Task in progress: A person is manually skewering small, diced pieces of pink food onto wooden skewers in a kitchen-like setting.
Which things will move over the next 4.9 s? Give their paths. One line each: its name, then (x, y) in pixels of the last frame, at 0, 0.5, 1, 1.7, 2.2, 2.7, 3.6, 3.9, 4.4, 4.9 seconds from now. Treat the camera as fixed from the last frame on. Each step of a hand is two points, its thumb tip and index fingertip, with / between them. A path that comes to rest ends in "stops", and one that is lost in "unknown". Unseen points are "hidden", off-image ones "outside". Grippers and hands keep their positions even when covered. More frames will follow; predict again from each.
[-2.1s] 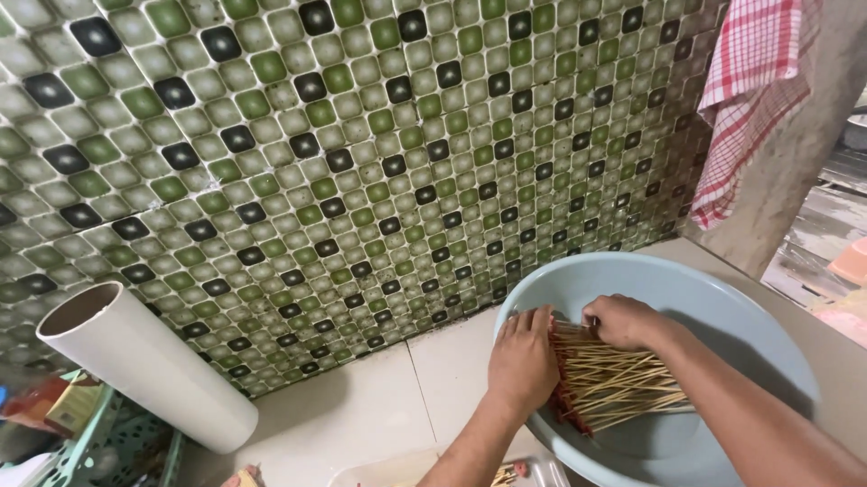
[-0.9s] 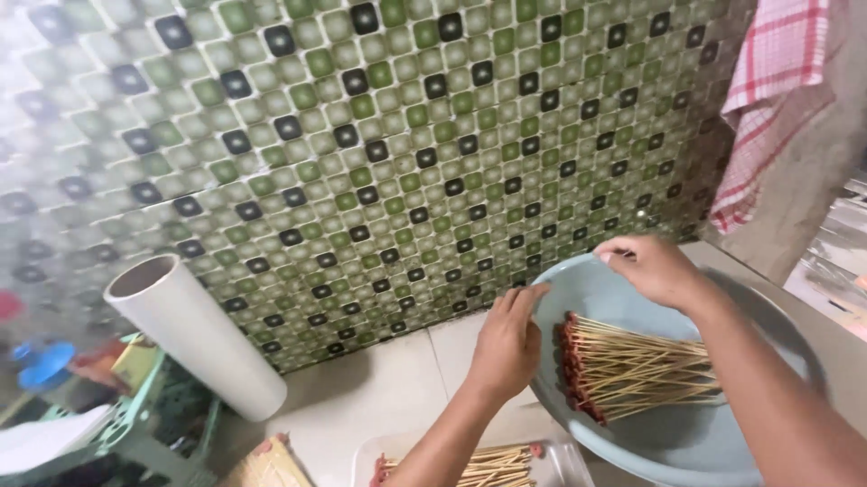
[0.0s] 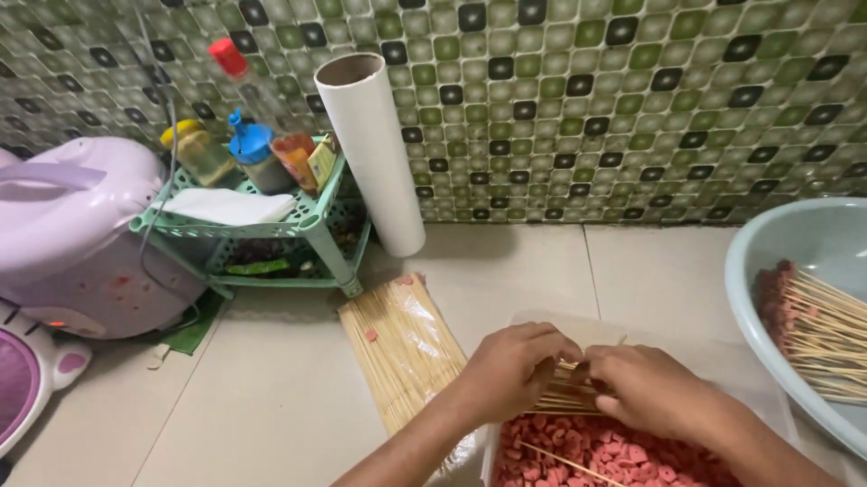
bunch of skewers with pink tips: (572, 375) (575, 370) (577, 367) (568, 369) (579, 362) (576, 362) (716, 348) outside outside (850, 352)
left hand: (549, 361)/(576, 359) (550, 359)/(577, 352) (549, 360)/(574, 352) (544, 358)/(572, 347) (548, 355)/(574, 344) (553, 343)/(573, 338) (618, 273)/(675, 263) (788, 270)/(829, 261) outside outside/(858, 324)
right hand: (599, 401)/(598, 397) (608, 415)/(605, 403) (613, 411)/(611, 405) (599, 406)/(601, 408) (603, 404)/(598, 402) (598, 402)/(594, 399) (746, 370)/(740, 384) outside outside outside

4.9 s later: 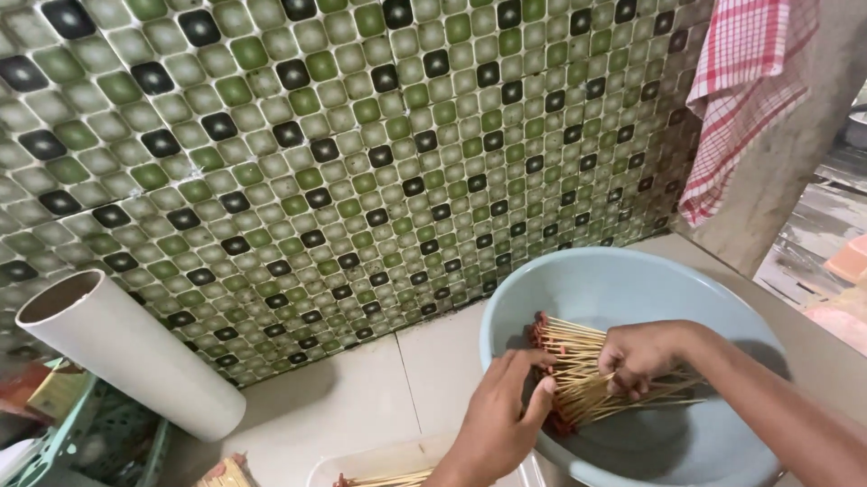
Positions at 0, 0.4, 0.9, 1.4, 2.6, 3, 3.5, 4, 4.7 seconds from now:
bunch of skewers with pink tips: (393, 480) (393, 480) (393, 480) (393, 480) (406, 481) outside outside outside outside
left hand: (550, 377)/(552, 363) (531, 375)/(546, 367) (531, 373)/(544, 368) (516, 377)/(529, 363) (341, 472)/(354, 455) (331, 473)/(349, 454) (334, 474)/(351, 456) (333, 475)/(353, 455) (276, 456)/(333, 431)
right hand: (621, 389)/(627, 390) (613, 389)/(620, 384) (622, 390)/(619, 384) (622, 374)/(617, 374) outside/(423, 469) outside/(433, 470) (439, 486)/(439, 479) outside outside

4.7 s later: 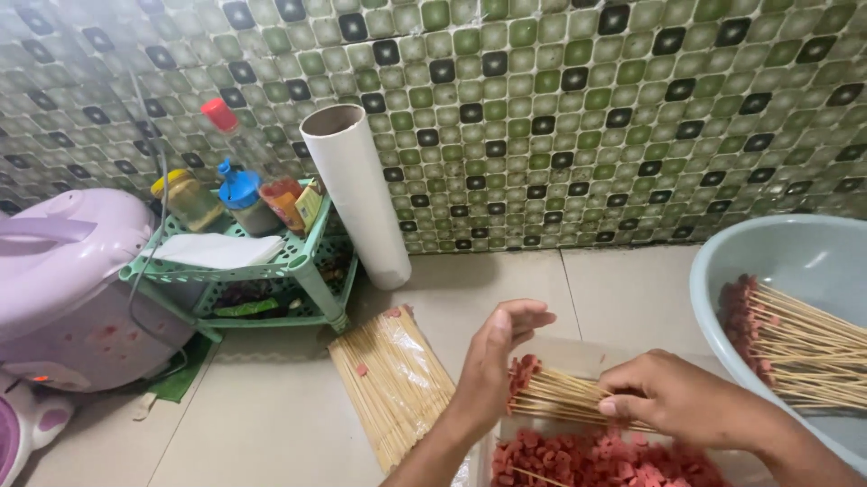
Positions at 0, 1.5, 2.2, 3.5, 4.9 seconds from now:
bunch of skewers with pink tips: (576, 396) (842, 288) (829, 311) hidden hidden
bunch of skewers with pink tips: hidden hidden hidden (610, 409) (567, 396)
left hand: (505, 315)/(545, 313) (796, 343)/(777, 322) (742, 313)/(748, 285) (554, 356)/(595, 348) (532, 366)/(558, 353)
right hand: (595, 408)/(633, 419) (849, 299)/(862, 322) (843, 325)/(814, 302) (684, 371)/(667, 359) (595, 427)/(594, 416)

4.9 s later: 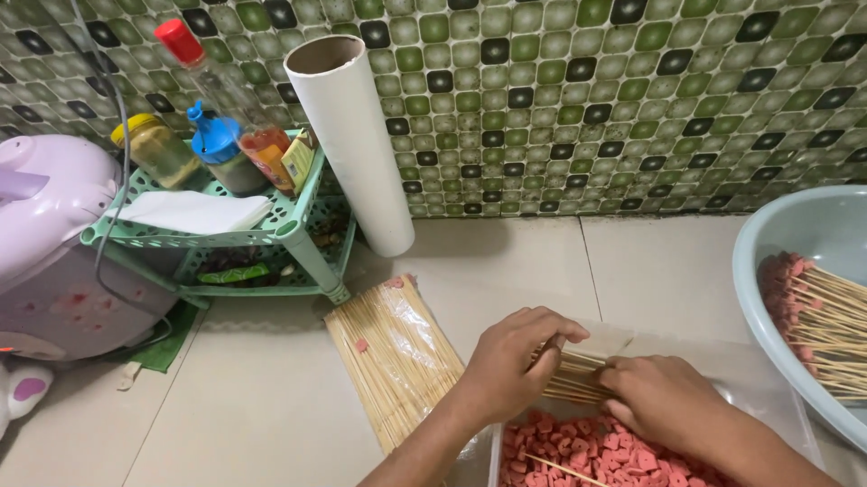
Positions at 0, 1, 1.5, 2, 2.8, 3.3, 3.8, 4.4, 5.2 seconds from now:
bunch of skewers with pink tips: (583, 376) (582, 376) (579, 370) (608, 386) (644, 390) (652, 401) (761, 388) outside outside
single bare wooden skewer: hidden hidden hidden hidden (627, 486) outside stops
left hand: (552, 350)/(582, 337) (549, 317)/(572, 311) (497, 311)/(523, 300) (559, 371)/(565, 365) (498, 424)/(538, 432) (557, 322)/(564, 270) (683, 295)/(696, 267) (797, 331)/(812, 303) (801, 333)/(812, 302)
right hand: (608, 406)/(607, 394) (605, 400)/(604, 396) (606, 382)/(609, 380) (639, 385)/(652, 407) (673, 396)/(686, 416) (664, 392)/(657, 407) (766, 392)/(763, 409) outside outside

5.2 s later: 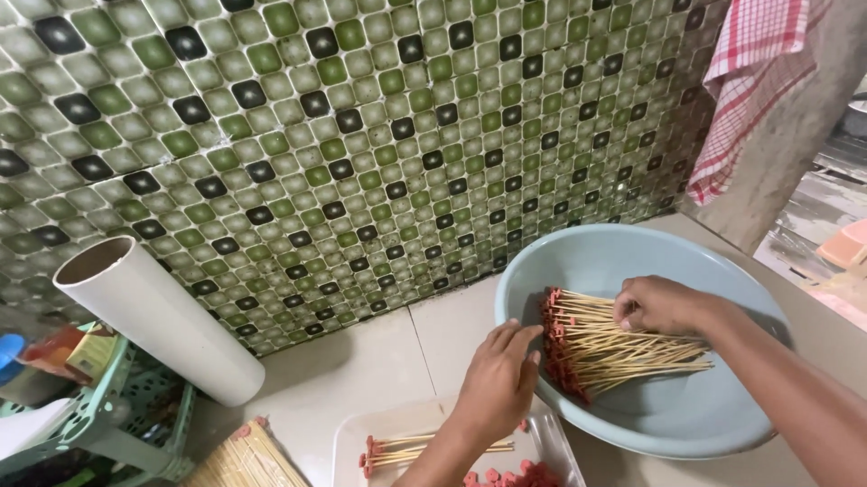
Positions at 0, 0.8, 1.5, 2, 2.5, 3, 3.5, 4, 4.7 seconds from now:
small bunch of skewers with pink tips: (417, 449) (417, 449) (422, 447) (426, 456) (423, 450) (416, 440) (421, 447) (470, 438) (594, 328)
left hand: (535, 355)/(540, 327) (352, 432)/(374, 403) (355, 435)/(373, 406) (348, 435)/(371, 410) (339, 437)/(366, 412) (290, 434)/(322, 397) (328, 420)/(365, 367) (382, 404)/(412, 346) (507, 290)/(526, 261)
right hand: (621, 327)/(622, 333) (463, 420)/(458, 422) (481, 444)/(476, 429) (489, 451)/(480, 435) (479, 452)/(465, 430) (483, 433)/(460, 429) (528, 429)/(491, 404) (553, 410)/(524, 393) (656, 348)/(620, 320)

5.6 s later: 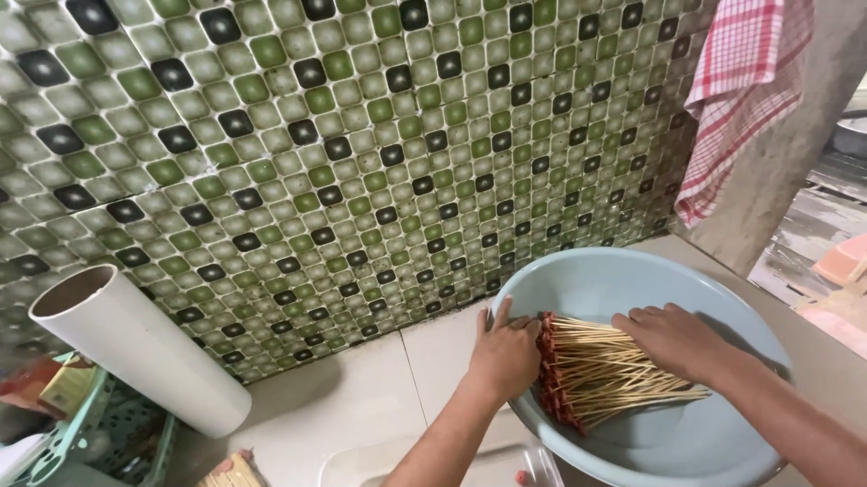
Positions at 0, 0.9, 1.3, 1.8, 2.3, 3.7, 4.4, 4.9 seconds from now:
single bare wooden skewer: hidden hidden hidden hidden hidden (546, 348) outside outside
left hand: (526, 347)/(536, 334) (531, 348)/(536, 334) (532, 347)/(534, 337) (535, 359)/(531, 366) (538, 362)/(536, 361) (474, 358)/(472, 356) outside outside
right hand: (657, 338)/(623, 334) (634, 357)/(621, 328) (646, 372)/(630, 343) (643, 370)/(635, 350) (639, 366)/(637, 360) (574, 352)/(566, 348) outside outside

